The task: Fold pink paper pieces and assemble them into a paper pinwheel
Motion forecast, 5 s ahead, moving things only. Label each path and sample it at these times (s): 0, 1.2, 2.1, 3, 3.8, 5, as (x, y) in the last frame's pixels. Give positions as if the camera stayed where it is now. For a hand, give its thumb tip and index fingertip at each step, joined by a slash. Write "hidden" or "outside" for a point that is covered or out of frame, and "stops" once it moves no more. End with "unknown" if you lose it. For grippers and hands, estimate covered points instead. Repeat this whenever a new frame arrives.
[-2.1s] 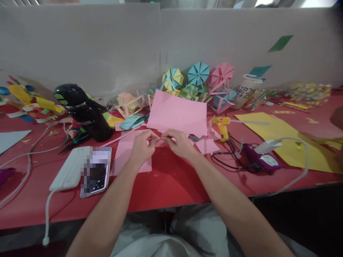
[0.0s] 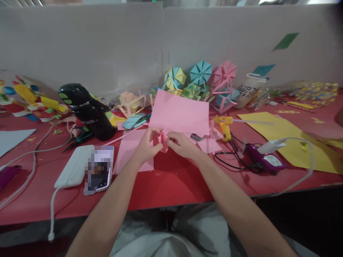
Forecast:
small folded pink paper piece: (163, 141) (167, 152) (167, 140) (162, 141) stops
left hand: (161, 144)/(160, 135) (164, 146)/(163, 150) (163, 139)/(166, 136) (159, 137)/(162, 137) (161, 137)/(161, 137) (157, 135)/(159, 133)
right hand: (167, 140)/(170, 146) (165, 142)/(166, 148) (169, 130)/(168, 135) (164, 137)/(163, 136) stops

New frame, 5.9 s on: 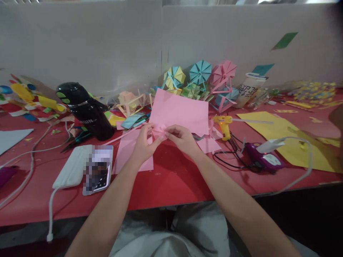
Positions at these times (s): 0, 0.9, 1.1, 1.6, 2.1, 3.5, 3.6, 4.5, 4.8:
small folded pink paper piece: (160, 133) (162, 134) (163, 137) (165, 143) (166, 146) (160, 136) stops
left hand: (161, 137)/(158, 127) (157, 134)/(158, 130) (157, 136)/(159, 132) (161, 139)/(160, 142) (162, 140)/(160, 145) (157, 134)/(157, 132) (157, 134)/(158, 133) (161, 138)/(162, 137) (160, 137)/(159, 137)
right hand: (164, 134)/(165, 132) (166, 131)/(166, 134) (166, 134)/(166, 130) (166, 137)/(163, 138) (165, 138)/(163, 140) (167, 131)/(166, 134) (165, 135)/(164, 137) stops

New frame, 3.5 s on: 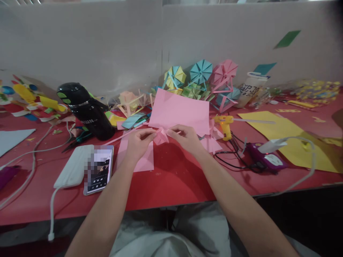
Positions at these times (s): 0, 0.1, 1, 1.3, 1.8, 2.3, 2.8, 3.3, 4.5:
small folded pink paper piece: (161, 136) (160, 137) (162, 140) (162, 138) (162, 140) (161, 140) (165, 135) (174, 123) hidden
left hand: (157, 134)/(157, 133) (157, 134)/(158, 133) (161, 138)/(162, 137) (160, 137)/(160, 137) (159, 138)/(158, 136) (156, 136)/(158, 133) (158, 130)/(158, 129) (156, 118)/(157, 114) (139, 127)/(138, 117)
right hand: (167, 131)/(167, 134) (165, 135)/(165, 137) (163, 137)/(165, 137) (164, 137)/(165, 137) (164, 138)/(168, 135) (163, 138)/(168, 142) (169, 133)/(168, 136) (179, 122)/(179, 125) (222, 104)/(199, 110)

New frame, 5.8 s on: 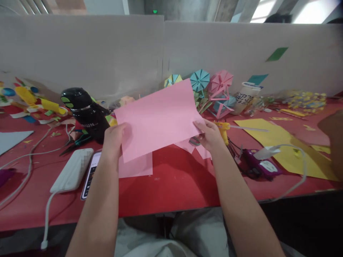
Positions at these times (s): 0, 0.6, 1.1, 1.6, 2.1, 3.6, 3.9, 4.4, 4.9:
large pink paper sheet: (158, 120) (131, 97) (135, 101) (136, 108) stops
smaller pink paper sheet: (136, 165) (136, 165) (136, 165) (136, 165) (144, 155) (167, 143) (165, 147) (156, 147) (166, 131)
left hand: (130, 124)/(126, 129) (116, 118)/(114, 112) (135, 105)/(139, 105) (154, 138)/(155, 131) (154, 138)/(156, 133) (156, 135)/(154, 128) (151, 129)/(151, 130) (152, 135)/(149, 132) (150, 123)/(154, 127)
right hand: (194, 121)/(195, 121) (192, 120)/(188, 120) (186, 125)/(181, 126) (179, 132)/(175, 131) (169, 137)/(166, 137) (173, 136)/(174, 136) (176, 140)/(165, 133) (165, 169)/(153, 140) (172, 132)/(170, 133)

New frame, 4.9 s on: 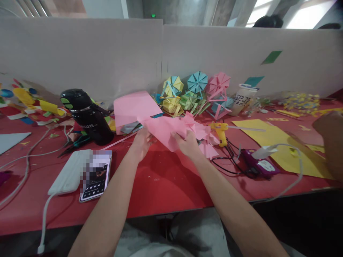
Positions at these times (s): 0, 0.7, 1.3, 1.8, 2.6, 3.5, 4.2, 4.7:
smaller pink paper sheet: (166, 131) (163, 140) (164, 141) (163, 142) (164, 143) (167, 142) stops
left hand: (150, 124)/(154, 128) (157, 132)/(151, 127) (154, 130)/(152, 126) (146, 127)/(140, 126) (148, 125)/(143, 125) (140, 123)/(138, 121) (136, 121)/(135, 120) (135, 120)/(139, 121)
right hand: (172, 133)/(170, 134) (170, 141)/(168, 136) (168, 137)/(167, 136) unknown

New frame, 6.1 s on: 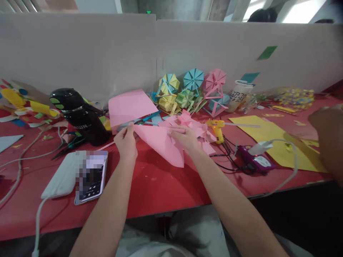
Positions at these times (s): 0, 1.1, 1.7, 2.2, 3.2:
smaller pink paper sheet: (162, 141) (167, 138) (167, 136) (168, 131) (170, 128)
left hand: (135, 123)/(136, 128) (158, 131)/(156, 134) (158, 131)/(158, 141) (162, 135)/(162, 139) (160, 137)/(160, 139)
right hand: (168, 132)/(167, 129) (173, 126)/(175, 123) (176, 124)/(178, 121) (179, 123)/(179, 120) (181, 122)/(182, 118)

